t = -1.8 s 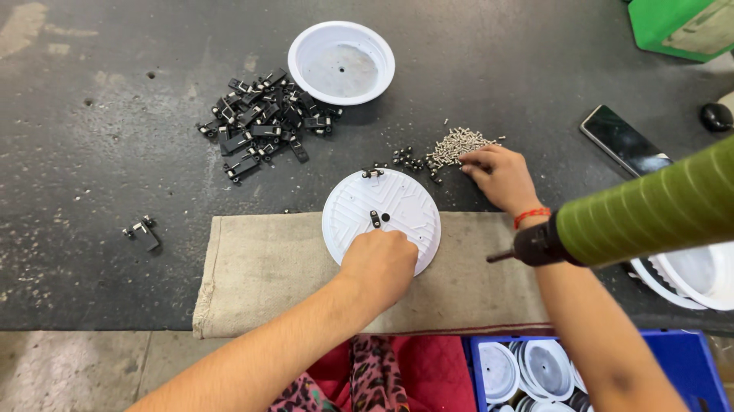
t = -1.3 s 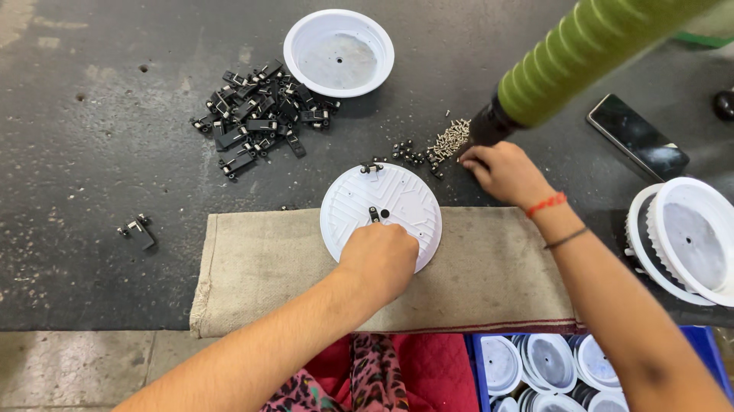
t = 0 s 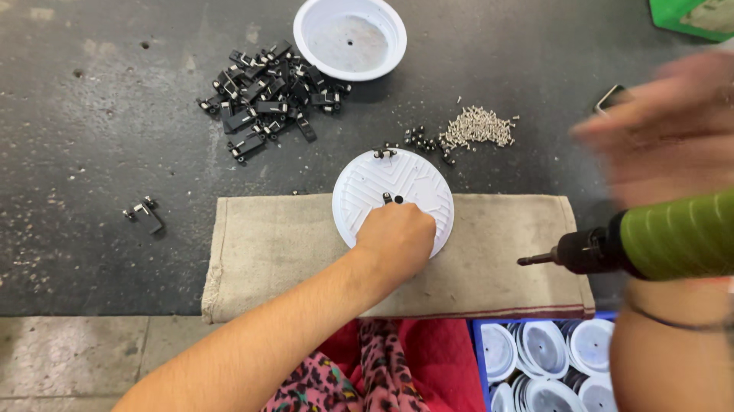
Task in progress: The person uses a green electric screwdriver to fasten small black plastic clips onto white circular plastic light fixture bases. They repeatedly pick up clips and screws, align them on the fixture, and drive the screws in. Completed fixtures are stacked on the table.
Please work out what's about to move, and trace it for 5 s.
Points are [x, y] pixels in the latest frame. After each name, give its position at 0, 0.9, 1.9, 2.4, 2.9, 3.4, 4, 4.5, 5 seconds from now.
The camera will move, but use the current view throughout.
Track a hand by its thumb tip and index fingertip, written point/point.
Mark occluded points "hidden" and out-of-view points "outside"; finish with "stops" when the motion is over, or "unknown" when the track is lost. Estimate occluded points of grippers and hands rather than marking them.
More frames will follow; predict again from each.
green electric screwdriver: [686, 237] [603, 206] [581, 205] [635, 191] [651, 49] [651, 49] [651, 49] [627, 192] [579, 226]
black plastic spring clip: hidden hidden hidden [416, 252] [431, 258] stops
left hand: [411, 243]/[410, 243] [421, 245]/[420, 247] [425, 249]/[424, 254] [406, 266]/[398, 218] [423, 273]/[404, 228] stops
right hand: [603, 174]/[595, 153] [528, 194]/[571, 173] [498, 210]/[538, 189] [569, 222]/[560, 184] [516, 148]/[504, 145] [466, 159]/[461, 152] [440, 263]/[436, 256] [626, 166]/[633, 151] [537, 215]/[570, 197]

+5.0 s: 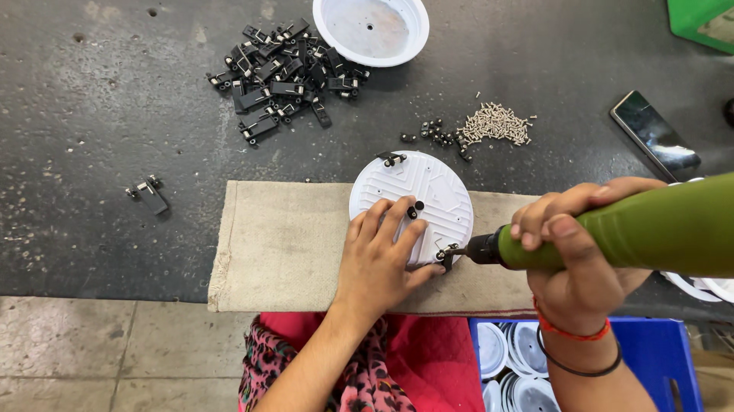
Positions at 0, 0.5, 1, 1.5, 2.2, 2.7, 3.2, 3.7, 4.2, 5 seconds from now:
green electric screwdriver: [642, 231] [627, 230] [623, 240] [616, 253] [624, 236] [708, 228] [626, 215] [645, 143] outside outside
white round fixture base: [412, 208] [412, 208] [412, 208] [412, 208] [412, 208] [423, 260] [408, 267] [424, 271] [468, 320] outside
black plastic spring clip: [446, 255] [446, 255] [446, 255] [446, 255] [446, 255] [440, 277] [434, 298] [428, 318] hidden hidden
left hand: [435, 273]/[421, 223] [437, 273]/[422, 224] [438, 273]/[423, 224] [439, 276]/[425, 226] [439, 270]/[427, 226] [429, 329]/[440, 305] [406, 333]/[415, 307] [416, 328]/[424, 316] [390, 270]/[391, 255] [342, 216]/[342, 221]
right hand: [564, 217]/[600, 200] [547, 223]/[583, 203] [542, 232]/[582, 211] [530, 244]/[572, 221] [512, 234]/[548, 217] [588, 229]/[625, 208] [521, 228]/[556, 209] [538, 258]/[538, 204] [525, 288]/[530, 269] outside

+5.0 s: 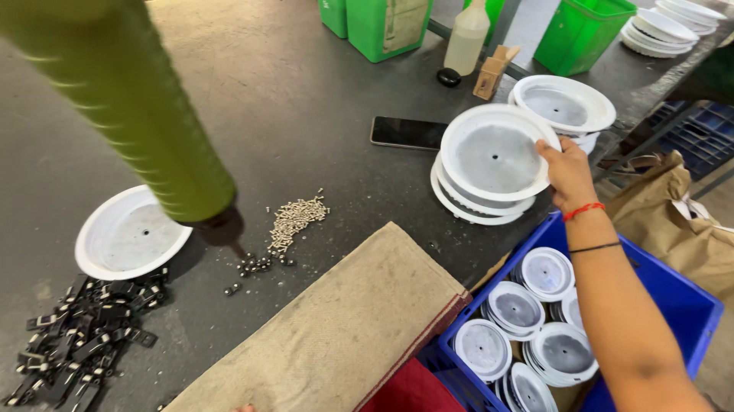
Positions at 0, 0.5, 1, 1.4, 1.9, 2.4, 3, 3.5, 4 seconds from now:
green electric screwdriver: [120, 97] [120, 97] [120, 97] [120, 97] [109, 149] [413, 140] [472, 209] [468, 218] [455, 196]
white round fixture base: [498, 154] [484, 171] stops
white round fixture base: [134, 232] [134, 232] [127, 216] [219, 349] [314, 370] [316, 372] [319, 367] [318, 370] [312, 367]
left hand: [261, 369]/[269, 369] [200, 308]/[192, 296] [159, 220]/[153, 216] [240, 294]/[236, 283] [329, 378]/[284, 336] outside/[298, 367] [389, 392]/[307, 367] outside/[288, 358] [371, 407]/[295, 366]
right hand: [535, 139]/[533, 137] [523, 147]/[522, 156] [557, 225]/[556, 221] [441, 215]/[426, 197] [102, 200]/[56, 95] [284, 281]/[282, 241] [330, 303]/[330, 277] [321, 313]/[323, 285] [310, 307]/[313, 279]

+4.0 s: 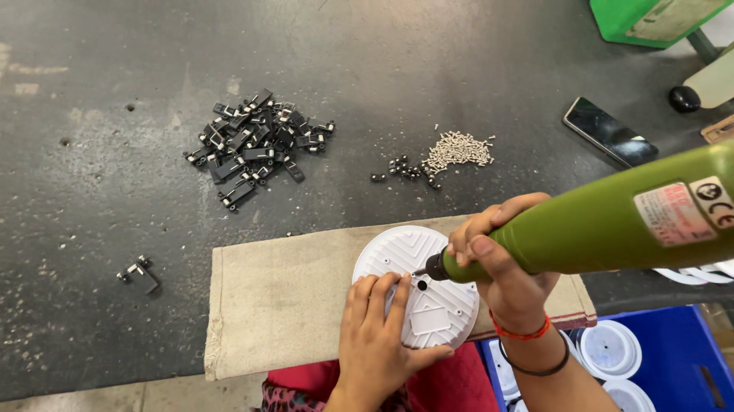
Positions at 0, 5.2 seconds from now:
green electric screwdriver: [602, 223] [378, 199]
right hand: [480, 239]/[502, 216] [447, 238]/[455, 227]

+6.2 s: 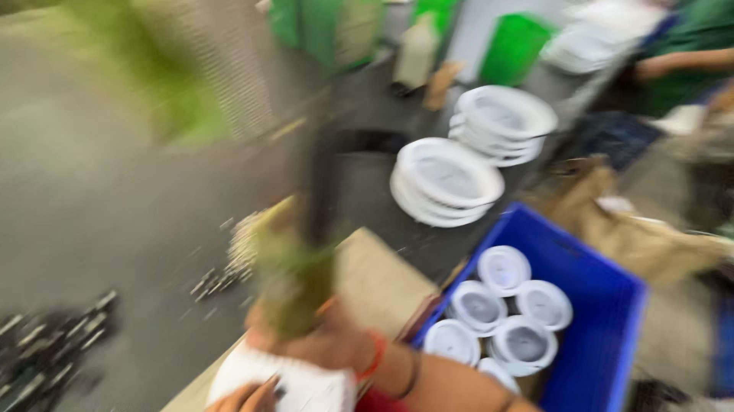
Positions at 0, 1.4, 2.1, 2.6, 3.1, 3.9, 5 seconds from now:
green electric screwdriver: [292, 275] [364, 224] [359, 228] [368, 220] [369, 226] [350, 199] [408, 243]
white round fixture base: [284, 383] [284, 383] [284, 383] [284, 383] [284, 383] [289, 393] [260, 377]
small black cable clamp: hidden [284, 366] [286, 362] [283, 366] [283, 366] [288, 367] [271, 355]
right hand: [252, 343]/[255, 306] [281, 313]/[283, 290] [278, 316]/[277, 290] [281, 314]/[283, 292] [285, 312]/[284, 291] [273, 293]/[276, 271] [337, 314]/[338, 288]

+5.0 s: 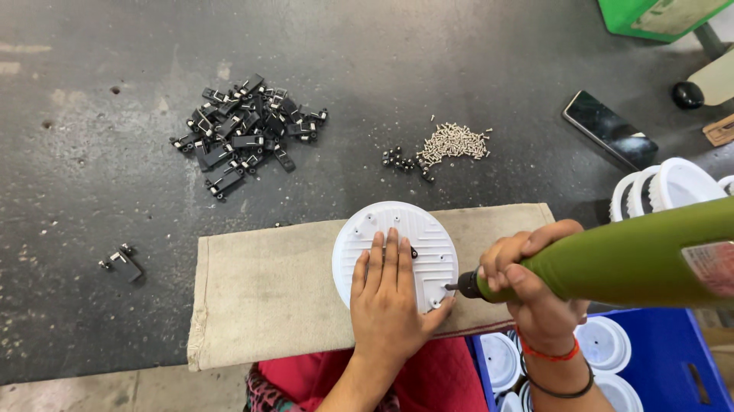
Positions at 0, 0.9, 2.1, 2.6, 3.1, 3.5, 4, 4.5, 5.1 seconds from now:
green electric screwdriver: [631, 260] [615, 263] hidden hidden hidden [533, 10] stops
white round fixture base: [395, 261] [393, 248] [393, 248] [393, 248] [393, 248] [393, 248] [390, 239] stops
black plastic spring clip: [225, 182] [225, 182] [225, 182] [225, 182] [225, 182] [225, 182] [245, 182] [406, 311] [412, 288]
small black cable clamp: [413, 252] hidden [401, 230] stops
left hand: [448, 299]/[400, 241] [445, 298]/[406, 233] [295, 252]/[269, 222] [308, 252]/[287, 230] [300, 262]/[279, 243] [236, 221]/[234, 209] [259, 183]/[246, 173] [408, 322]/[407, 304] [401, 301]/[398, 292]
right hand: [515, 268]/[533, 247] [531, 274]/[546, 260] unknown

